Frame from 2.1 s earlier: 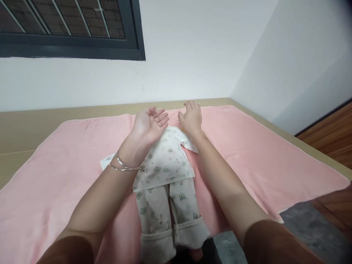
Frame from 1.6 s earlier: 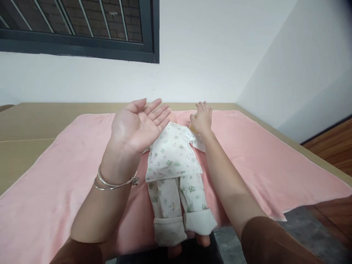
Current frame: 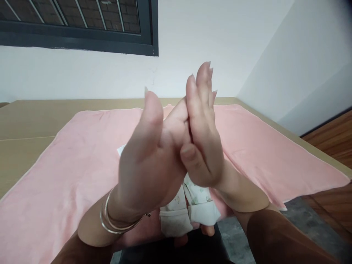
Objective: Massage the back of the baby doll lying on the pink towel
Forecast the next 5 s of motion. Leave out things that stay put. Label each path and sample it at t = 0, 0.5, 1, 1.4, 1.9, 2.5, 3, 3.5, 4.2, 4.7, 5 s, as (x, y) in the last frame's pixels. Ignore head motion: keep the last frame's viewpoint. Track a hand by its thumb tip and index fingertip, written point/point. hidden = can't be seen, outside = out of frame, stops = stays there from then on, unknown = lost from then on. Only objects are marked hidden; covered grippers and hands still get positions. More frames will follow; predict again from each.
baby doll in white patterned pajamas: (188, 192) (188, 192) (188, 192) (188, 192) (174, 150) (171, 151) (173, 153) (172, 154) (176, 151) stops
left hand: (142, 98)/(181, 85) (153, 103)/(176, 97) (186, 107)/(210, 92) (152, 95)/(163, 68) (165, 119)/(165, 114) (165, 128)/(165, 123) (165, 128)/(166, 124) (163, 128)/(165, 124) (166, 131)/(164, 125) stops
right hand: (176, 155)/(180, 62) (172, 162)/(174, 72) unknown

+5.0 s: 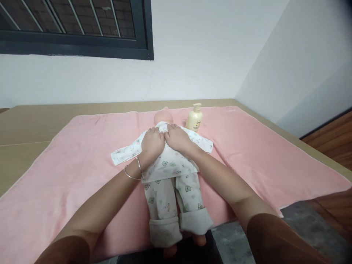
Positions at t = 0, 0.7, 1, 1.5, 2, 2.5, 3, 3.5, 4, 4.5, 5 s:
right hand: (166, 131)/(168, 127) (167, 130)/(171, 129) (167, 130)/(171, 133) (169, 133)/(172, 137) (167, 131)/(171, 135) (166, 130)/(169, 128) (166, 130)/(169, 130) (169, 130)/(169, 131) (168, 130)/(169, 129) stops

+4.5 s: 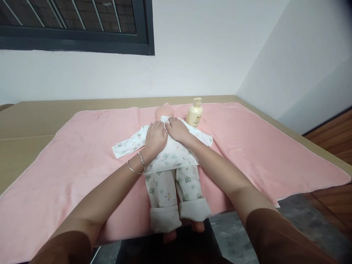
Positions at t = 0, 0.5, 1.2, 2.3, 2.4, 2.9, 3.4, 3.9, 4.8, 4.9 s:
right hand: (166, 123)/(168, 123) (166, 125)/(168, 122) (167, 128)/(168, 121) (166, 126)/(167, 123) (167, 126)/(168, 122) (165, 126)/(168, 119) (165, 129)/(170, 123) (166, 129)/(169, 129) (165, 127)/(167, 120) (164, 133)/(163, 123)

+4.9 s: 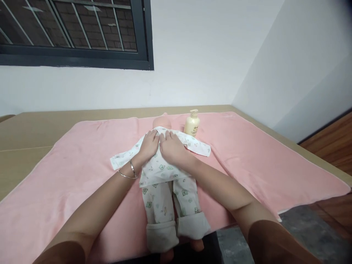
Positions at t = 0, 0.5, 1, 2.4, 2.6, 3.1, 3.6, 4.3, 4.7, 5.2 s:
left hand: (158, 137)/(160, 132) (158, 138)/(161, 132) (156, 138)/(158, 132) (157, 139)/(159, 133) (156, 139)/(158, 133) (156, 138)/(158, 133) (170, 109)/(174, 109) (172, 107)/(178, 109) (159, 118)/(166, 114) (145, 110)/(166, 108)
right hand: (163, 144)/(162, 134) (162, 141)/(163, 132) (164, 136)/(165, 128) (161, 139)/(161, 132) (168, 130)/(168, 121) (185, 115)/(188, 102) (185, 116)/(189, 101) (187, 116)/(187, 109) (184, 117)/(186, 105) (145, 156)/(144, 120)

